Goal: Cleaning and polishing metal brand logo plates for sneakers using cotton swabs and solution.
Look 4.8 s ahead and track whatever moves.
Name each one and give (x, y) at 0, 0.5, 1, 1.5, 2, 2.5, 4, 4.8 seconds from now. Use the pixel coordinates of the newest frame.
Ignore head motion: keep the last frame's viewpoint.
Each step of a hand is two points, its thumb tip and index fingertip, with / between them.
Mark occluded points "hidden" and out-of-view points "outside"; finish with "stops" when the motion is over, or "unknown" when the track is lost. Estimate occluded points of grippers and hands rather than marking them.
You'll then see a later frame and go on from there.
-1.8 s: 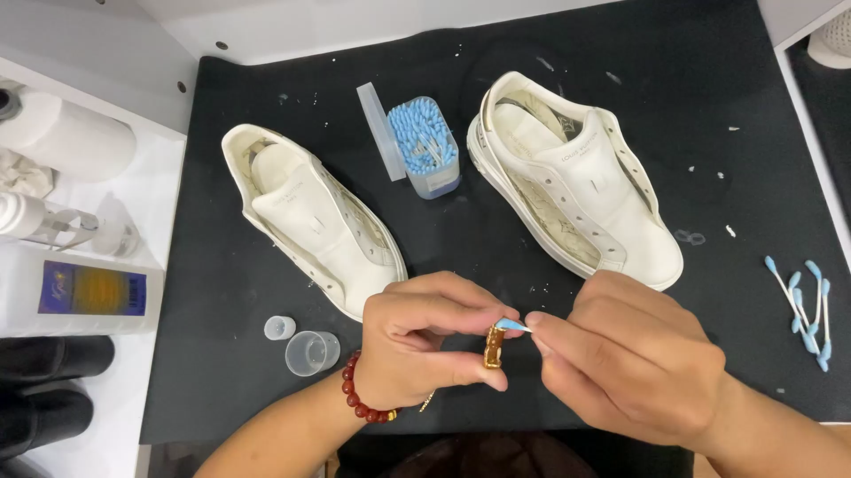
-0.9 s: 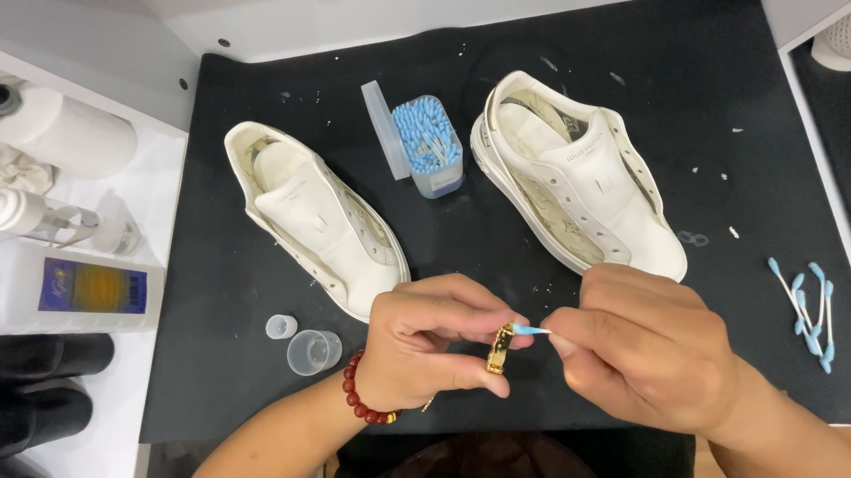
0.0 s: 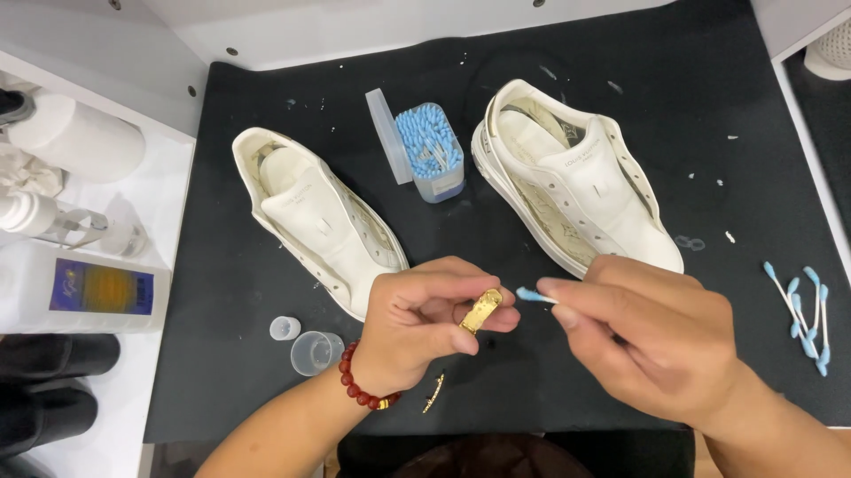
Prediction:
gold metal logo plate: (481, 311) (490, 322) (487, 309) (478, 308) (487, 328) (500, 318) (491, 352) (489, 350)
blue-tipped cotton swab: (548, 300) (573, 304) (534, 313) (564, 341) (567, 363) (560, 372) (573, 377) (572, 376)
left hand: (475, 341)/(492, 283) (465, 329)/(508, 299) (494, 324)/(504, 292) (483, 320)/(501, 304) (495, 344)/(505, 329) (495, 333)/(508, 313) (509, 371)/(510, 342) (499, 366)/(505, 344)
right hand: (560, 302)/(553, 281) (545, 312)/(552, 288) (499, 318)/(513, 296) (562, 358)/(541, 328) (517, 343)/(526, 329) (514, 352)/(520, 335) (520, 355)/(527, 338) (525, 350)/(528, 336)

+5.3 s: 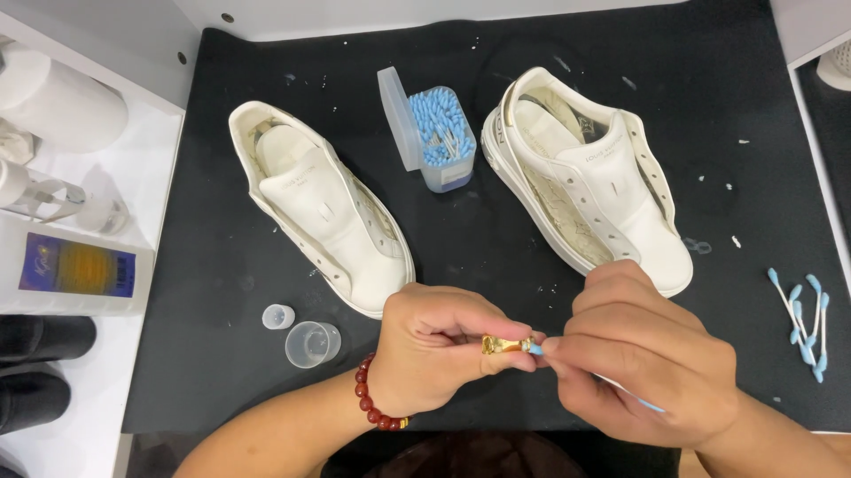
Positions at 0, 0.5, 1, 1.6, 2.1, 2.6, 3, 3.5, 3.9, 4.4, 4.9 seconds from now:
gold metal logo plate: (507, 345) (507, 349) (506, 343) (507, 339) (507, 341) (503, 339) (504, 342) (502, 338) (503, 338) (487, 322) (491, 337)
blue-tipped cotton swab: (598, 377) (599, 370) (594, 376) (592, 373) (594, 368) (605, 362) (593, 366) (586, 369) (605, 342) (564, 316) (542, 335)
left hand: (515, 359)/(519, 336) (514, 358)/(523, 342) (515, 357)/(519, 335) (516, 354)/(520, 332) (517, 354)/(521, 332) (513, 352)/(517, 330) (516, 353)/(520, 328) (513, 348)/(517, 326) (513, 351)/(517, 329) (498, 334)/(501, 309) (512, 351)/(512, 320)
right hand: (538, 346)/(553, 333) (545, 340)/(561, 330) (538, 349)/(553, 337) (538, 345)/(553, 331) (545, 336)/(560, 326) (544, 345)/(562, 332) (536, 338)/(555, 324) (535, 341)/(549, 331) (559, 323)/(572, 308) (573, 322)/(582, 296) (556, 336)/(563, 317)

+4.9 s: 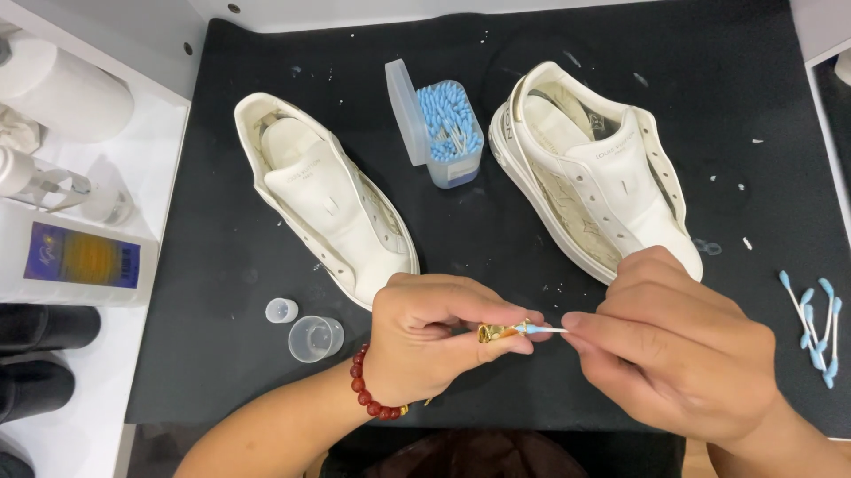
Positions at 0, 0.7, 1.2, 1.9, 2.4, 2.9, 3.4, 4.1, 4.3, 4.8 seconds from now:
gold metal logo plate: (503, 332) (505, 333) (506, 331) (502, 338) (502, 342) (505, 350) (497, 332) (515, 349) stops
blue-tipped cotton swab: (556, 331) (561, 332) (563, 333) (534, 335) (532, 341) (535, 344) (578, 324) (614, 361) (614, 367) (608, 376)
left hand: (524, 346)/(525, 315) (522, 347)/(525, 323) (524, 344)/(523, 319) (524, 340)/(520, 316) (520, 348)/(518, 325) (521, 351)/(520, 329) (516, 342)/(511, 314) (529, 355)/(531, 330) stops
right hand: (569, 332)/(579, 313) (571, 331)/(575, 315) (572, 334)/(577, 318) (537, 347)/(538, 344) (541, 357)/(538, 364) (548, 363)/(546, 376) (582, 331)/(584, 307) (552, 346)/(563, 321) (550, 344)/(561, 322) (549, 351)/(559, 333)

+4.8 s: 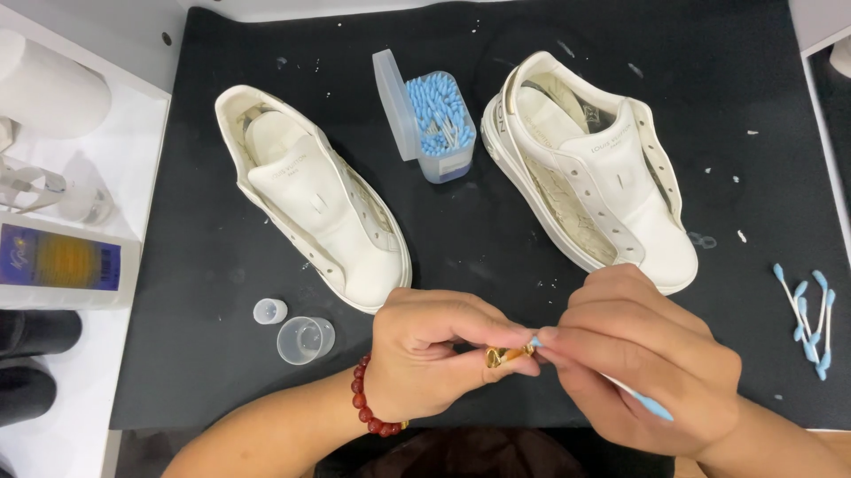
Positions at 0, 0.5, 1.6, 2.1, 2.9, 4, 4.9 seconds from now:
gold metal logo plate: (509, 355) (510, 351) (499, 284) (495, 301) (491, 326) (484, 319) (484, 321)
blue-tipped cotton swab: (602, 376) (594, 368) (586, 317) (564, 328) (545, 330) (534, 337) (532, 334)
left hand: (523, 360)/(522, 335) (520, 348)/(526, 327) (503, 289)/(508, 286) (492, 356)/(490, 330) (476, 343)/(478, 334) (474, 339)/(468, 339) (474, 343)/(468, 344)
right hand: (542, 350)/(552, 333) (538, 337)/(547, 319) (541, 305)/(539, 292) (544, 347)/(543, 339) (523, 340)/(525, 330) (517, 338)/(507, 321) (518, 334)/(507, 317)

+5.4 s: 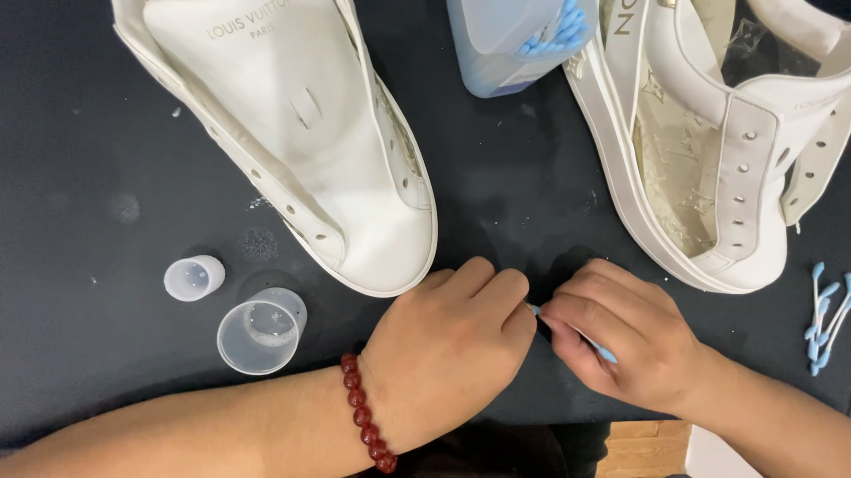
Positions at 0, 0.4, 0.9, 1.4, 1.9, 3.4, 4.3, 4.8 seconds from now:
blue-tipped cotton swab: (576, 332) (575, 332) (585, 347) (588, 343) (589, 332) (585, 349) (569, 340) (570, 343)
left hand: (508, 336)/(497, 335) (509, 337)/(502, 334) (509, 335)/(522, 312) (508, 335)/(516, 329) (525, 349)/(570, 278) (519, 332)/(567, 287) (525, 336)/(569, 293) (528, 342)/(577, 307)
right hand: (552, 321)/(555, 305) (552, 322)/(552, 306) (559, 335)/(556, 318) (557, 332)/(560, 313) (553, 322)/(565, 316) (548, 321)/(552, 309) (554, 334)/(547, 319) (553, 338)/(550, 328)

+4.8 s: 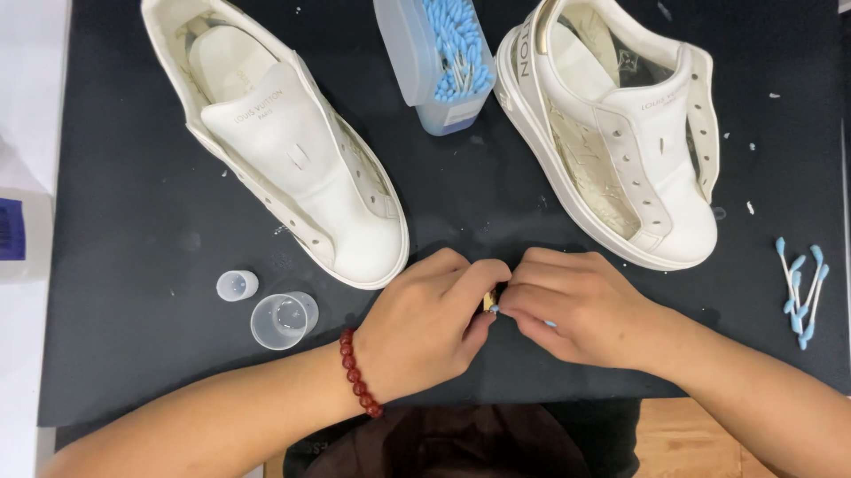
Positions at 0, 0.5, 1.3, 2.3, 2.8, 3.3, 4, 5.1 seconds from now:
blue-tipped cotton swab: (527, 317) (558, 294) (539, 304) (542, 303) (538, 306) (534, 302) stops
left hand: (485, 318)/(506, 276) (504, 339)/(484, 323) (483, 306)/(488, 299) (499, 320)/(486, 305) (499, 320)/(498, 295) (496, 322)/(493, 302) (493, 321)/(487, 305) (495, 322)/(482, 315)
right hand: (515, 316)/(505, 306) (538, 301)/(541, 295) (522, 317)/(519, 302) (523, 309)/(523, 301) (523, 309)/(516, 301) (517, 305)/(512, 295) stops

